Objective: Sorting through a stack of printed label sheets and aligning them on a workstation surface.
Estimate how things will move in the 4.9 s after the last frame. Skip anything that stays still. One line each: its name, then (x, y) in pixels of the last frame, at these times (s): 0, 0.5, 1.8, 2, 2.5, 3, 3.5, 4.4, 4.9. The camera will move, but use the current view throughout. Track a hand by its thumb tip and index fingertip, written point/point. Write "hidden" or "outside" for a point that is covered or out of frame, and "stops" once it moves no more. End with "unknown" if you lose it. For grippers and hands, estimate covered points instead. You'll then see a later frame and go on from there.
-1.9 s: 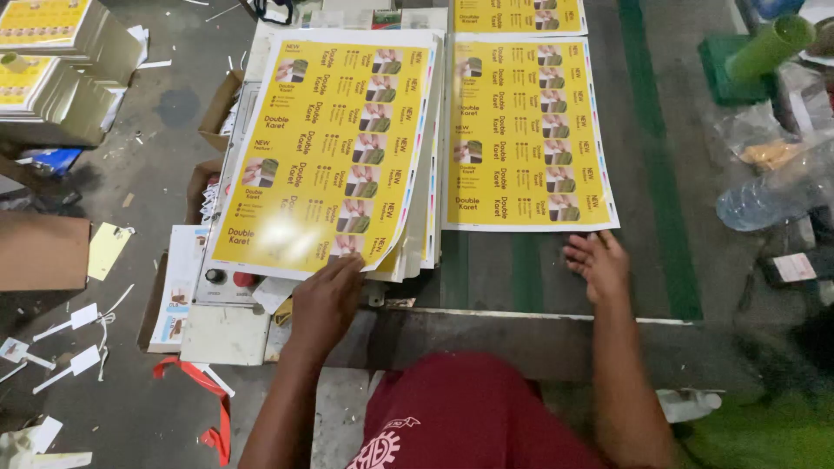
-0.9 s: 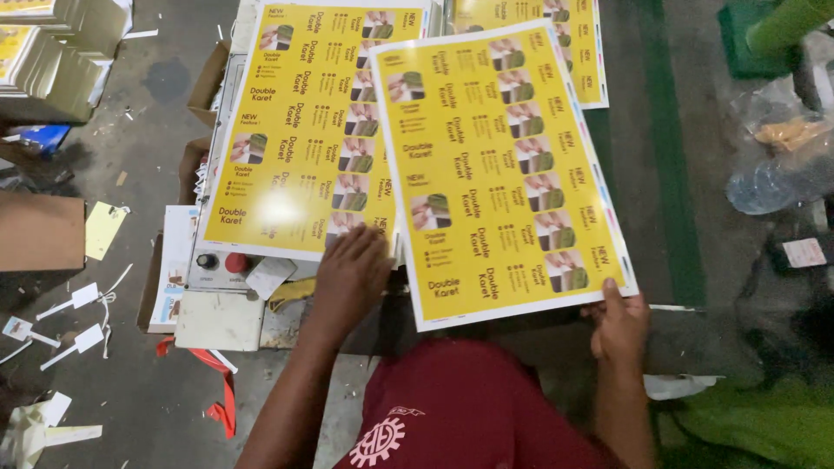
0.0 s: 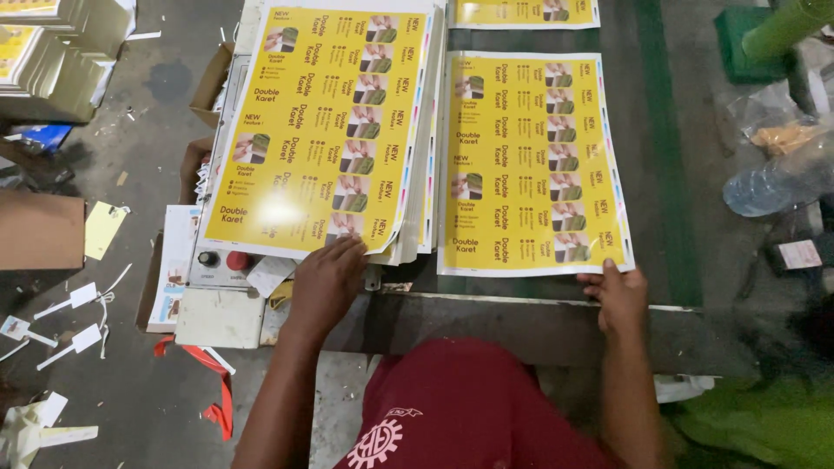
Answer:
yellow printed label sheet: (532, 162) (524, 109) outside outside outside outside hidden hidden hidden
yellow printed label sheet: (319, 128) (319, 129) (443, 145) (515, 147) (532, 114) (551, 13) stops
yellow printed label sheet: hidden hidden (292, 111) (292, 111) (323, 107) (315, 81) (469, 143) (566, 131) (626, 34)
yellow printed label sheet: hidden hidden hidden hidden hidden hidden (277, 139) (341, 124) (349, 139)
left hand: (366, 258)/(367, 248) (360, 260)/(361, 251) (432, 269)/(436, 254) (386, 266)/(378, 240) (368, 263)/(366, 254) (368, 252)/(369, 239) (475, 293)/(474, 265) (372, 267)/(375, 251) (392, 272)/(397, 251)
right hand: (613, 262)/(612, 259) (600, 194)/(603, 190) (551, 263)/(549, 255) (605, 263)/(604, 258) (597, 211)/(599, 203) (542, 224)/(541, 209) (537, 271)/(525, 267) (604, 239)/(603, 233) (565, 241)/(563, 228)

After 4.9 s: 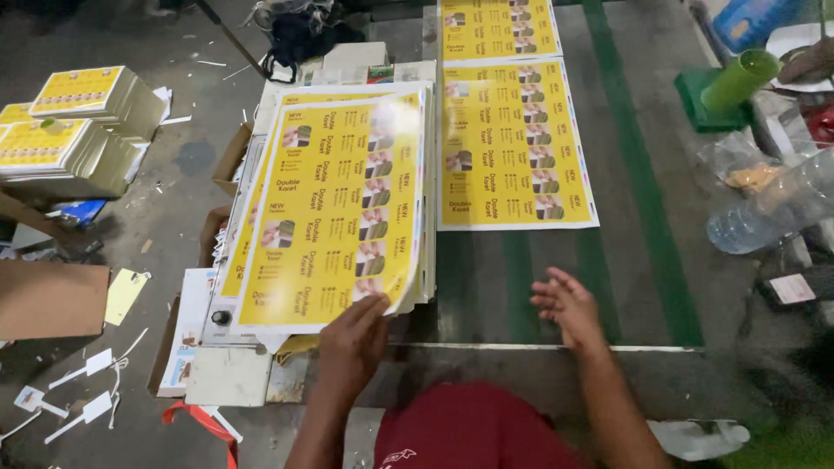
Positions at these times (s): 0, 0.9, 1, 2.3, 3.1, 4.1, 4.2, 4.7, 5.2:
yellow printed label sheet: (332, 208) (523, 243) (546, 238) (502, 151) (502, 151) (502, 151) (502, 151) hidden hidden
yellow printed label sheet: hidden (329, 195) (329, 195) (408, 261) (538, 254) (502, 118) stops
yellow printed label sheet: hidden hidden hidden (277, 216) (328, 191) (410, 251) (414, 252) (532, 237) (532, 253)
yellow printed label sheet: hidden hidden hidden hidden hidden (280, 201) (280, 201) (280, 201) (328, 193)
left hand: (383, 322)/(386, 302) (392, 317)/(371, 280) (393, 332)/(360, 284) (488, 370)/(486, 344) (366, 311)/(368, 298) (504, 360)/(499, 348) (512, 371)/(506, 348) (398, 329)/(372, 283) (369, 311)/(375, 298)
right hand: (553, 283)/(551, 271) (607, 347)/(604, 344) (627, 345)/(624, 341) (524, 340)/(511, 335) (643, 365)/(642, 361) (506, 356)/(499, 336) (516, 341)/(507, 328) (647, 341)/(648, 339) (635, 362)/(634, 357)

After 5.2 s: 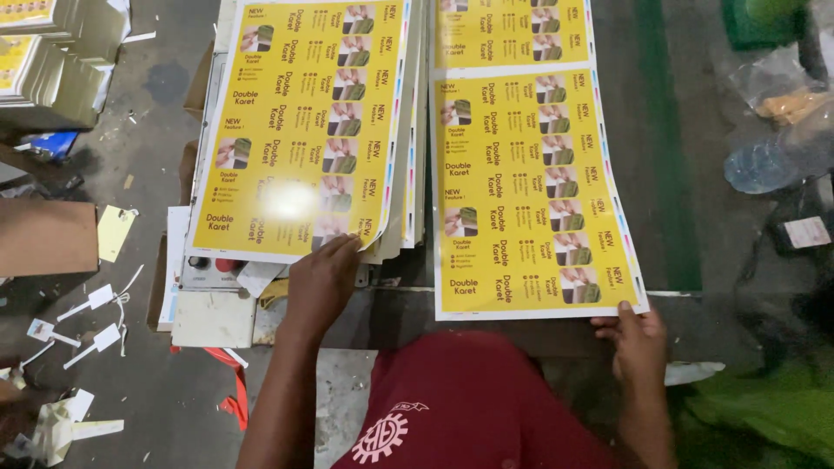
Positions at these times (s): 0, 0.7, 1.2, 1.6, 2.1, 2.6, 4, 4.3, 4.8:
yellow printed label sheet: (532, 193) (506, 25) (506, 25) (506, 25) (506, 25) (506, 25) hidden hidden hidden
yellow printed label sheet: (302, 126) (319, 157) (409, 186) (521, 179) (536, 199) (512, 148) (501, 24) stops
yellow printed label sheet: hidden (211, 186) (211, 186) (211, 186) (300, 128) (306, 138) (539, 200) (538, 198) (510, 147)
left hand: (356, 257)/(362, 243) (398, 273)/(400, 259) (483, 308)/(481, 289) (384, 272)/(353, 223) (342, 256)/(344, 234) (355, 253)/(359, 236) (353, 273)/(340, 233) (338, 264)/(342, 242) (347, 254)/(349, 244)
right hand: (629, 304)/(628, 299) (583, 277)/(583, 262) (538, 281)/(529, 285) (631, 296)/(628, 292) (635, 316)/(630, 313) (595, 257)/(598, 249) (636, 299)/(638, 291) (630, 307)/(629, 298) (586, 237)/(586, 229)

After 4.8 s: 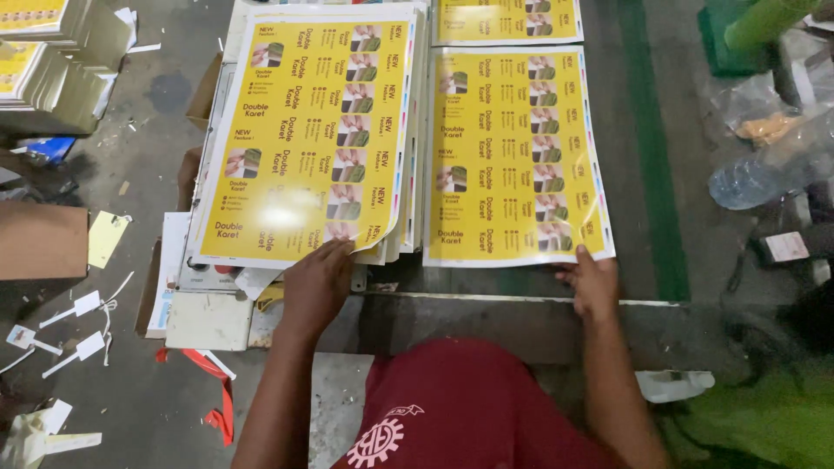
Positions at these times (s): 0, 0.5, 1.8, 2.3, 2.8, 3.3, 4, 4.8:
yellow printed label sheet: (515, 155) (512, 15) (512, 15) (512, 15) (512, 15) (512, 15) hidden hidden
yellow printed label sheet: (313, 138) (345, 159) (523, 194) (518, 132) (508, 94) outside stops
yellow printed label sheet: hidden (230, 154) (315, 132) (318, 141) (303, 134) (305, 124) (380, 148) (493, 108)
yellow printed label sheet: hidden hidden hidden hidden hidden (206, 135) (206, 135) (287, 137)
left hand: (351, 256)/(354, 247) (409, 273)/(410, 263) (366, 254)/(364, 242) (370, 264)/(369, 252) (366, 266)/(367, 253) (374, 255)/(373, 241) (453, 293)/(452, 274) (362, 266)/(365, 257)
right hand: (584, 248)/(583, 240) (542, 286)/(540, 271) (592, 305)/(589, 299) (580, 221)/(578, 217) (571, 176)/(573, 171) (514, 218)/(512, 206) (487, 259)/(477, 253) (578, 202)/(579, 197)

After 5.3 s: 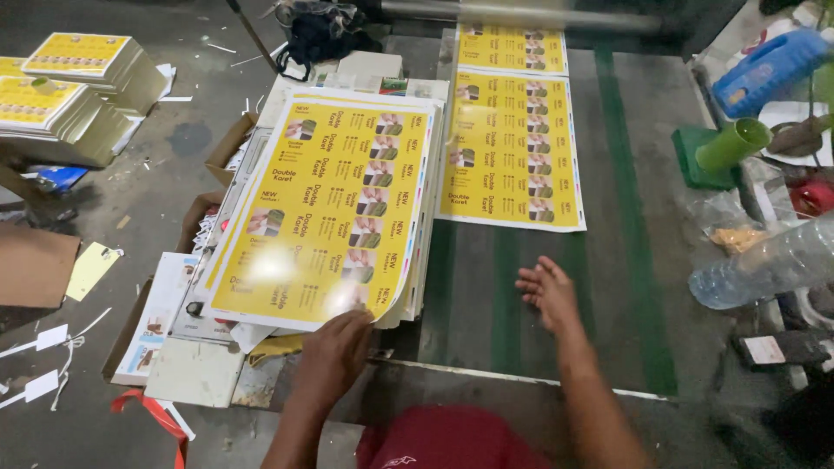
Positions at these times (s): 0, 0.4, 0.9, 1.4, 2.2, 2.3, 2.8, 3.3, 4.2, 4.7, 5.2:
yellow printed label sheet: (326, 208) (383, 258) (494, 238) (522, 221) (524, 106) (524, 106) (524, 106) (524, 106) (524, 106) hidden hidden
yellow printed label sheet: hidden (265, 208) (265, 208) (337, 204) (386, 250) (395, 258) (499, 246) (529, 241) (503, 112) stops
yellow printed label sheet: hidden hidden hidden hidden (271, 207) (271, 207) (271, 207) (340, 205) (394, 276) (479, 278) (524, 260)
yellow printed label sheet: hidden hidden hidden hidden hidden hidden hidden hidden (282, 219) (282, 219) (320, 201)
left hand: (367, 331)/(367, 318) (465, 357)/(468, 338) (386, 330)/(378, 305) (361, 323)/(359, 314) (451, 368)/(452, 350) (471, 372)/(474, 359) (397, 330)/(383, 301) (367, 327)/(372, 310) (473, 375)/(475, 365) (399, 334)/(399, 308) (382, 320)/(380, 304)
right hand: (541, 269)/(541, 259) (471, 368)/(473, 369) (578, 336)/(578, 333) (591, 316)/(593, 310) (469, 373)/(457, 352) (476, 357)/(465, 351) (588, 343)/(580, 340) (590, 340)/(589, 334) (469, 379)/(466, 391) (575, 396)/(575, 382) (601, 370)/(603, 364)

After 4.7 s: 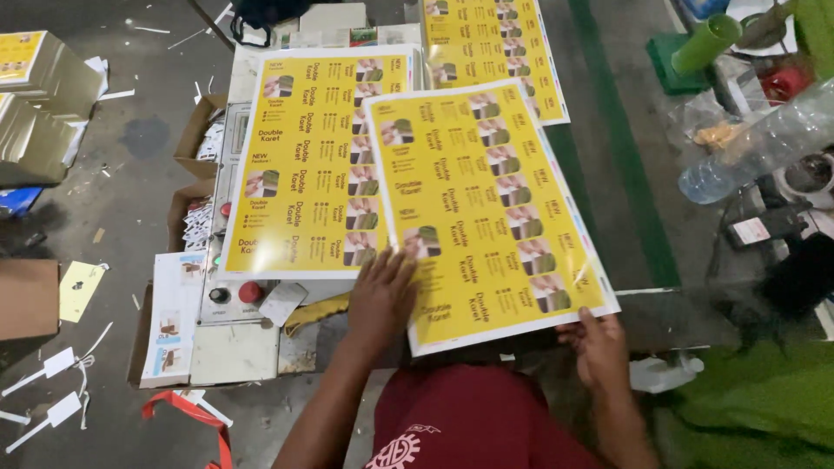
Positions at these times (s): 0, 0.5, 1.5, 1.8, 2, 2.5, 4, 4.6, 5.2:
yellow printed label sheet: (485, 215) (520, 196) (515, 95) (515, 95) (515, 95) (515, 95) hidden hidden hidden
yellow printed label sheet: (313, 163) (334, 147) (437, 202) (423, 219) (462, 209) (526, 205) (535, 39) stops
yellow printed label sheet: hidden hidden (323, 170) (323, 170) (323, 170) (323, 170) (495, 196) (546, 204) (523, 156)
yellow printed label sheet: hidden hidden hidden hidden hidden hidden (309, 163) (331, 156) (334, 166)
left hand: (415, 285)/(410, 261) (396, 275)/(391, 261) (497, 306)/(503, 292) (477, 321)/(474, 294) (409, 284)/(404, 265) (378, 289)/(364, 265) (403, 273)/(399, 253) (371, 266)/(373, 257) (373, 261)/(374, 264)
right hand: (585, 313)/(582, 301) (602, 288)/(602, 283) (488, 310)/(479, 306) (527, 303)/(512, 297) (568, 296)/(560, 290) (618, 308)/(615, 299) (593, 286)/(590, 282) (620, 307)/(619, 301) (580, 274)/(578, 263)

